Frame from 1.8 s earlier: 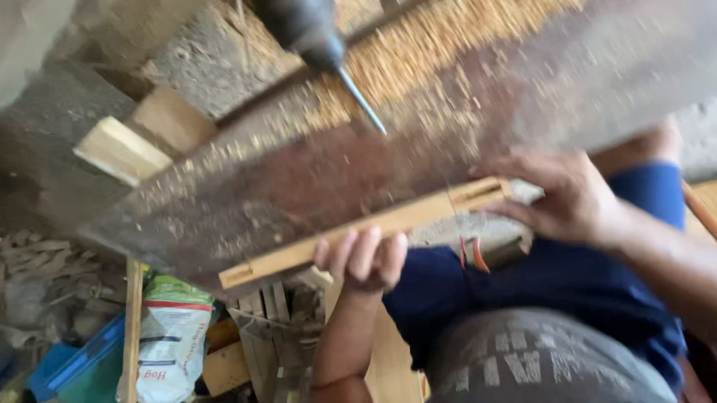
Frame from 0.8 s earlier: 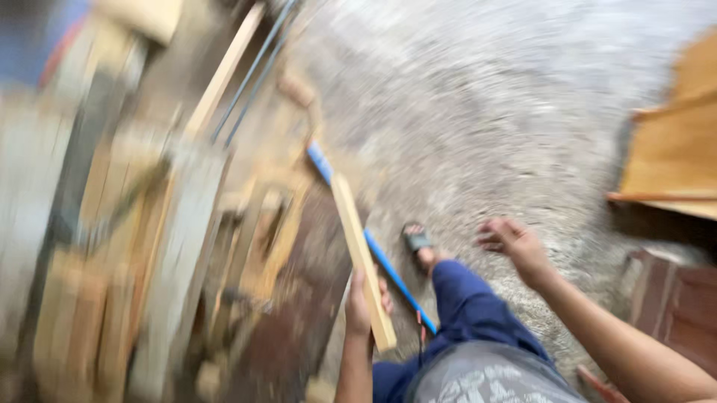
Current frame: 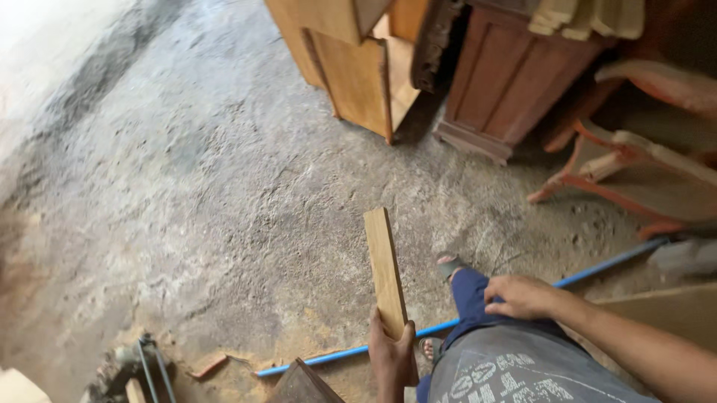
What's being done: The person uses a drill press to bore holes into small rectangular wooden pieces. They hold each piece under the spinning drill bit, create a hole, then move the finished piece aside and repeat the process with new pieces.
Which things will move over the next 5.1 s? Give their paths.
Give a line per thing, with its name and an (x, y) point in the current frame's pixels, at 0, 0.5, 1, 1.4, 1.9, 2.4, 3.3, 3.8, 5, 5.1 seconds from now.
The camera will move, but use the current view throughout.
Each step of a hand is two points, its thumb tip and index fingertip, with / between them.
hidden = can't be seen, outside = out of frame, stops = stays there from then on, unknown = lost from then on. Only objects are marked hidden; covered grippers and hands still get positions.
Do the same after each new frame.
short wooden piece with two slots: (387, 278) (527, 118) (687, 43) (715, 50) (697, 12) outside (618, 5) hidden hidden hidden
long pale wooden piece with pencil marks: (630, 17) (630, 17) (630, 17) (630, 17) outside outside (453, 96) (405, 206) outside outside
left hand: (412, 328)/(376, 310) (526, 179)/(494, 149) (651, 24)/(637, 4) (624, 21)/outside outside (619, 28)/outside (524, 126)/(473, 117) (502, 270)/(475, 266) outside outside
right hand: (490, 312)/(487, 303) (543, 164)/(528, 162) (666, 57)/(667, 51) (704, 56)/(698, 54) (691, 18)/(674, 22) (641, 14)/(652, 18) (526, 47)/(516, 48) (418, 198)/(405, 221) outside outside

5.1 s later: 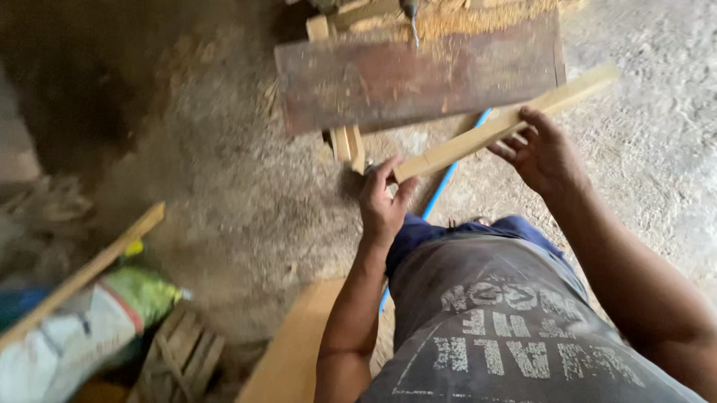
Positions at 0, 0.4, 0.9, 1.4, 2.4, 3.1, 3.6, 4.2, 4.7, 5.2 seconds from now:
long pale wooden piece with pencil marks: (504, 124) (477, 66) (491, 34) (479, 41) (480, 43) (480, 38) (478, 37) stops
left hand: (418, 177)/(398, 154) (414, 79)/(402, 71) (426, 64)/(411, 48) (422, 64)/(411, 45) (423, 63)/(412, 43) (422, 56)/(410, 35) (424, 58)/(410, 38) (420, 62)/(409, 45) (420, 60)/(409, 41) (419, 52)/(408, 33)
right hand: (531, 110)/(517, 106) (500, 62)/(495, 82) (468, 60)/(455, 42) (466, 46)/(452, 32) (465, 44)/(452, 31) (463, 43)/(451, 27) (463, 41)/(452, 26) (462, 42)/(449, 29) (461, 39)/(448, 28) (461, 35)/(448, 24)

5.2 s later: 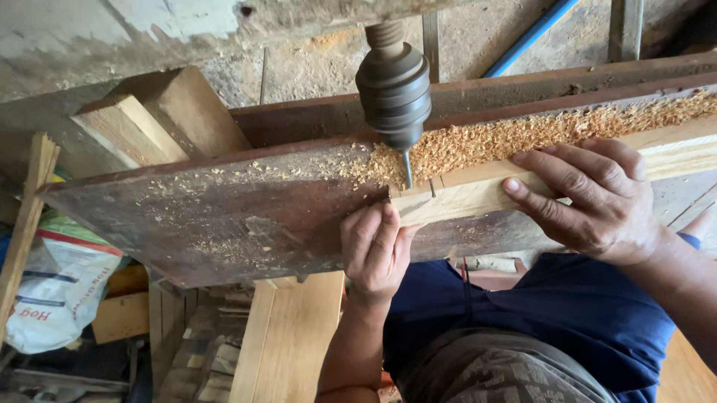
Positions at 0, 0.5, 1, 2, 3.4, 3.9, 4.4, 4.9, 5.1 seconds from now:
long pale wooden piece with pencil marks: (558, 177) (555, 191) (556, 194) (553, 181) (543, 197) (541, 190) (549, 186) (548, 179) (548, 177)
left hand: (416, 214)/(393, 204) (399, 210)/(392, 196) (419, 229)/(394, 219) (409, 220)/(387, 208) (412, 231)/(382, 222) (410, 228)/(380, 218) (408, 223)/(379, 213) (407, 221)/(378, 208) (405, 219)/(378, 207)
right hand: (524, 192)/(502, 180) (505, 206)/(501, 188) (516, 208)/(499, 197) (514, 197)/(494, 184) (508, 206)/(488, 197) (504, 208)/(484, 197) (510, 207)/(486, 191) (512, 206)/(484, 187) (510, 199)/(487, 183)

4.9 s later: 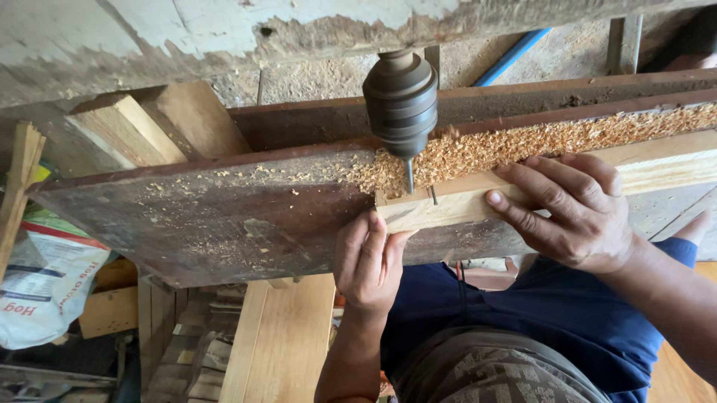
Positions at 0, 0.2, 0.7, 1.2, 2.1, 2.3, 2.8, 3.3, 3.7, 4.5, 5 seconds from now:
long pale wooden piece with pencil marks: (551, 186) (551, 184) (546, 205) (549, 191) (532, 207) (528, 202) (533, 199) (533, 197) (536, 191) (555, 196) (533, 216)
left hand: (408, 225)/(380, 212) (406, 222)/(380, 211) (406, 222)/(382, 205) (425, 223)/(399, 213) (412, 237)/(377, 228) (412, 236)/(376, 227) (410, 234)/(376, 224) (407, 232)/(375, 218) (407, 228)/(374, 216) (429, 225)/(399, 214) (410, 247)/(374, 239)
right hand: (513, 211)/(487, 193) (512, 204)/(490, 189) (498, 216)/(494, 199) (529, 202)/(506, 190) (501, 215)/(482, 204) (494, 215)/(478, 205) (501, 213)/(479, 206) (498, 211)/(477, 202) (500, 209)/(479, 198) (532, 208)/(507, 194) (500, 231)/(479, 216)

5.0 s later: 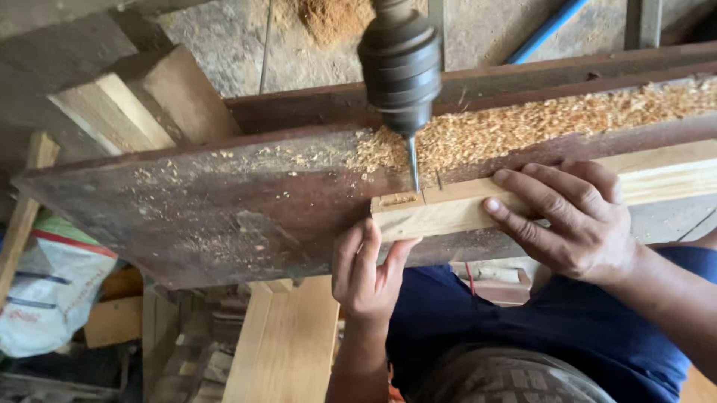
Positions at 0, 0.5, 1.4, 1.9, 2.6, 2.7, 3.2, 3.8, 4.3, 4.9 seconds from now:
long pale wooden piece with pencil marks: (549, 194) (545, 183) (553, 177) (556, 175) (545, 164) (540, 164) (541, 177) (571, 166) (548, 167) (542, 169)
left hand: (413, 233)/(374, 221) (405, 221)/(369, 206) (408, 221)/(366, 208) (403, 216)/(367, 203) (400, 213)/(361, 201) (402, 215)/(363, 204) (397, 205)/(364, 181) (437, 212)/(401, 198) (427, 214)/(387, 196) (411, 223)/(366, 205)
right hand: (511, 214)/(488, 196) (505, 215)/(482, 188) (507, 209)/(480, 183) (505, 202)/(479, 178) (506, 192)/(478, 170) (505, 193)/(478, 172) (494, 203)/(485, 181) (528, 187)/(513, 170) (519, 188)/(502, 170) (502, 193)/(478, 175)

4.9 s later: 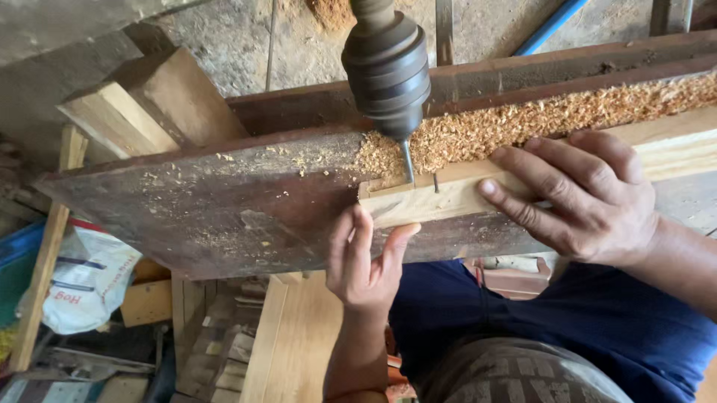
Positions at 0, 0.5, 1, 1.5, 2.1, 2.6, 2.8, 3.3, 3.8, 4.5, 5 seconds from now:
long pale wooden piece with pencil marks: (542, 174) (604, 234) (577, 397) outside outside (322, 268) (301, 218) (287, 198) (287, 190) (286, 183) (286, 183)
left hand: (411, 226)/(363, 210) (447, 273)/(425, 254) (400, 377)/(384, 401) outside outside (329, 261)/(322, 244) (342, 234)/(321, 207) (327, 212)/(318, 196) (326, 205)/(316, 188) (321, 193)/(314, 181) (325, 202)/(309, 183)
right hand: (501, 197)/(474, 181) (552, 240)/(553, 240) (612, 345)/(629, 354) outside outside (437, 269)/(458, 253) (408, 222)/(417, 207) (421, 210)/(416, 188) (416, 206)/(411, 185) (408, 200)/(408, 176) (400, 197)/(407, 176)

